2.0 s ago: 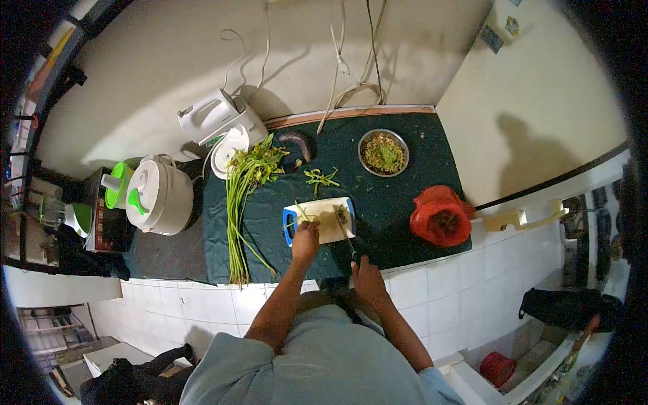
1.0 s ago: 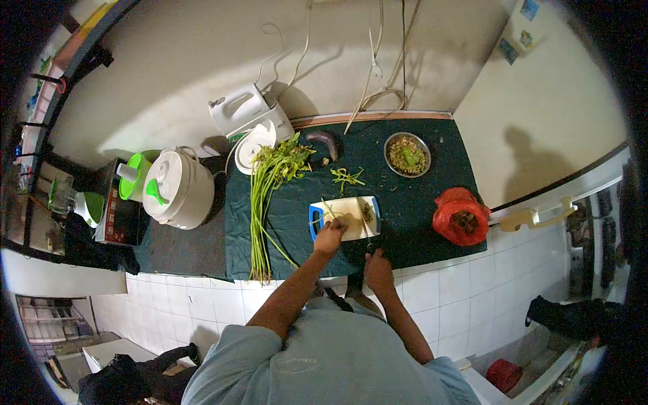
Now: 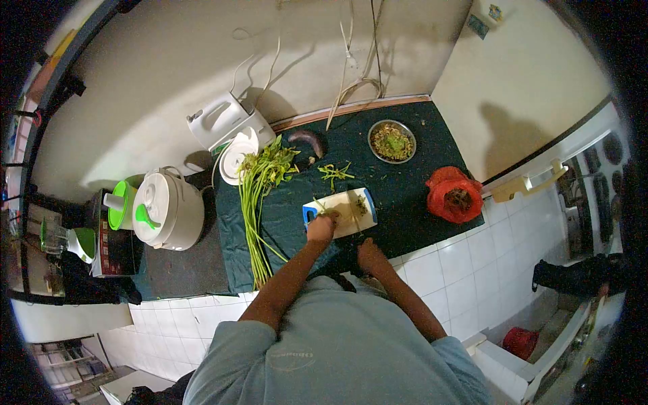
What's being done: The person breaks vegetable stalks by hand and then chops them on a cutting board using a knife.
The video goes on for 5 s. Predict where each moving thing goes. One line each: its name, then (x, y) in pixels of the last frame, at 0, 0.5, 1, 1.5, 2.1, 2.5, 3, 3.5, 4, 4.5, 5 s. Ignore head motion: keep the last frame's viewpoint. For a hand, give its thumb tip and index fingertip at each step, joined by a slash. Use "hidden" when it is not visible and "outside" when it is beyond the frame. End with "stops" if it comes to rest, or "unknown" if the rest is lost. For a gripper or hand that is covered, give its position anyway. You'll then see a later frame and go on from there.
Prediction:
left hand: (333, 222)/(333, 219) (333, 223)/(330, 201) (336, 227)/(330, 202) (336, 226)/(324, 200) (331, 228)/(332, 226) (331, 231)/(329, 230) (335, 225)/(327, 226) (333, 226)/(328, 226) (333, 227)/(331, 223) (339, 224)/(334, 217) (350, 227)/(348, 220)

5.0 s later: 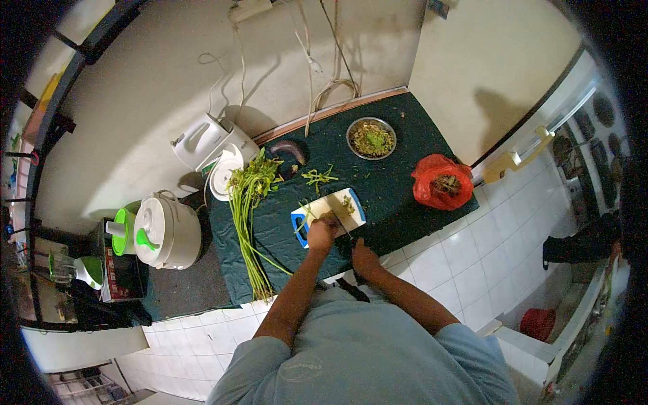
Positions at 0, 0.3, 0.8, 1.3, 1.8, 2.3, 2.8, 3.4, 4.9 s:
kitchen knife with dark handle: (345, 228) (336, 218) (340, 224) (342, 226) (350, 231) (349, 223) (348, 228) (344, 219) (337, 220)
left hand: (336, 228)/(334, 222) (334, 226)/(330, 221) (334, 234)/(335, 227) (315, 219)/(308, 221) (315, 220)/(310, 220) (324, 218)/(322, 215) (316, 218)/(314, 214) (321, 232)/(323, 227) (318, 233)/(319, 228)
right hand: (352, 249)/(358, 244) (348, 250)/(353, 241) (352, 249)/(359, 245) (362, 248)/(369, 244) (363, 260)/(372, 251) (361, 252)/(371, 246) (361, 260)/(370, 257) (354, 248)/(364, 245) (347, 250)/(351, 238)

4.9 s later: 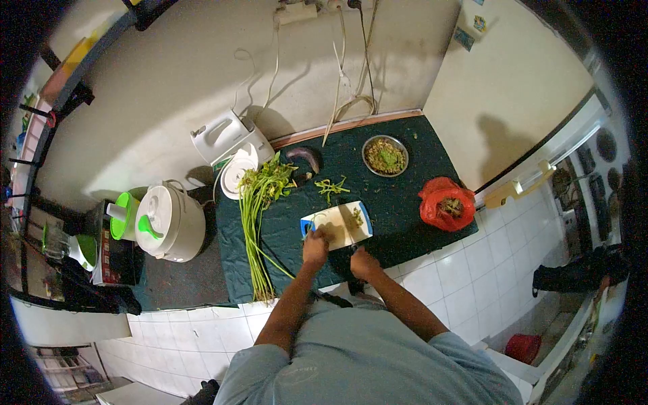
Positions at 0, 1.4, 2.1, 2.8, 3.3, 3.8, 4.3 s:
kitchen knife with dark handle: (347, 230) (342, 222) (340, 223) (336, 223) (334, 224) (335, 231) (355, 230)
right hand: (353, 260)/(358, 249) (353, 258)/(361, 247) (349, 254)/(355, 244) (343, 248)/(350, 244) (339, 249)/(346, 243) (342, 262)/(350, 251) (358, 256)/(367, 252)

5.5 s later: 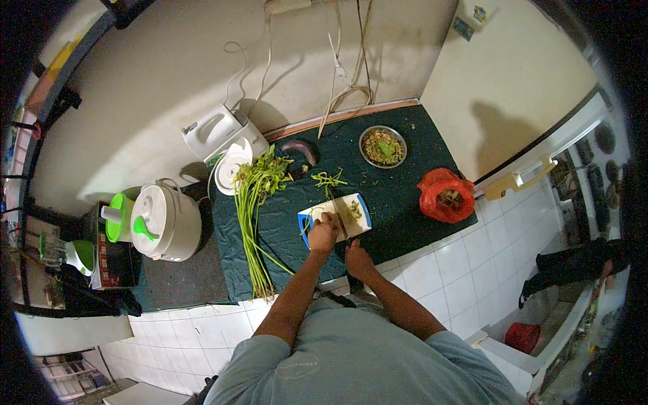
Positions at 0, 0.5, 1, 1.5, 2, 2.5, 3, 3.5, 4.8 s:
kitchen knife with dark handle: (340, 221) (340, 222) (339, 221) (337, 221) (342, 224) (358, 238) (351, 225) (345, 219) (340, 221)
left hand: (333, 228)/(326, 219) (334, 227)/(325, 215) (335, 228)/(325, 218) (333, 229)/(325, 221) (308, 217)/(304, 211) (313, 217)/(309, 215) (331, 240)/(332, 234) (329, 237)/(327, 234) (325, 240)/(322, 238)
right hand: (348, 249)/(355, 243) (348, 246)/(357, 242) (347, 244)/(356, 240) (343, 248)/(352, 236) (348, 252)/(356, 246) (369, 270)/(377, 262) (361, 250)/(368, 246) (352, 242)/(359, 231) (350, 244)/(356, 237)

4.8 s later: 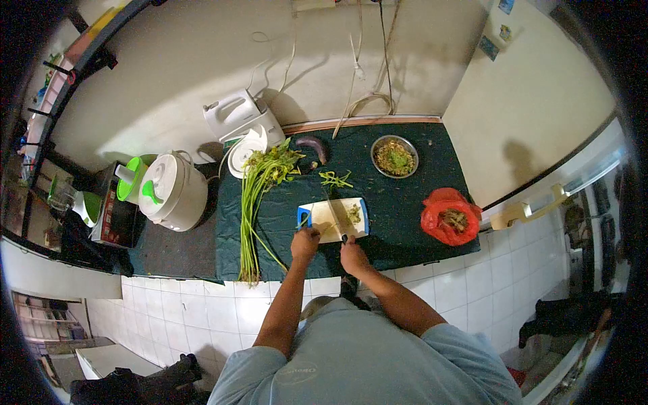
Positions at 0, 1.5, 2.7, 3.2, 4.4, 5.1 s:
kitchen knife with dark handle: (336, 220) (329, 225) (324, 228) (323, 227) (339, 217) (344, 239)
left hand: (318, 237)/(316, 234) (316, 249)/(320, 239) (314, 259)/(318, 238) (315, 257)/(319, 237) (305, 224)/(304, 216) (317, 224)/(317, 221)
right hand: (342, 245)/(349, 240) (333, 254)/(344, 249) (328, 256)/(338, 253) (328, 258)/(335, 253) (340, 242)/(350, 238) (343, 266)/(355, 264)

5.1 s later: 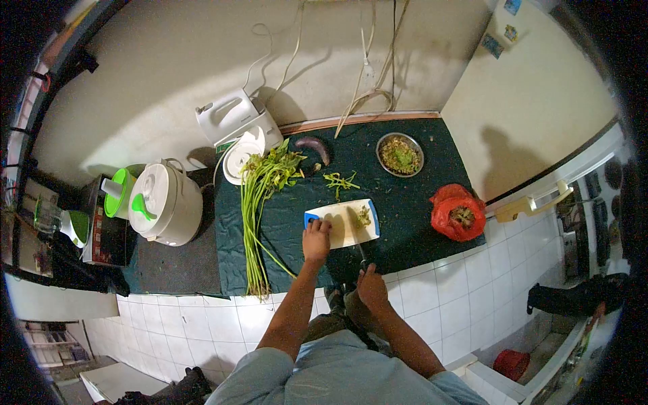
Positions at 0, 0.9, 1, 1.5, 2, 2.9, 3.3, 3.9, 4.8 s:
kitchen knife with dark handle: (358, 244) (350, 229) (349, 230) (348, 230) (352, 234) (350, 228) stops
left hand: (329, 230)/(328, 227) (327, 253)/(327, 235) (328, 253)/(327, 235) (327, 254)/(322, 235) (327, 254)/(323, 237) stops
right hand: (360, 273)/(371, 268) (353, 257)/(362, 254) (353, 256)/(362, 253) (353, 264)/(362, 258) (358, 260)/(366, 260) (354, 253)/(361, 247) (351, 253)/(359, 251) stops

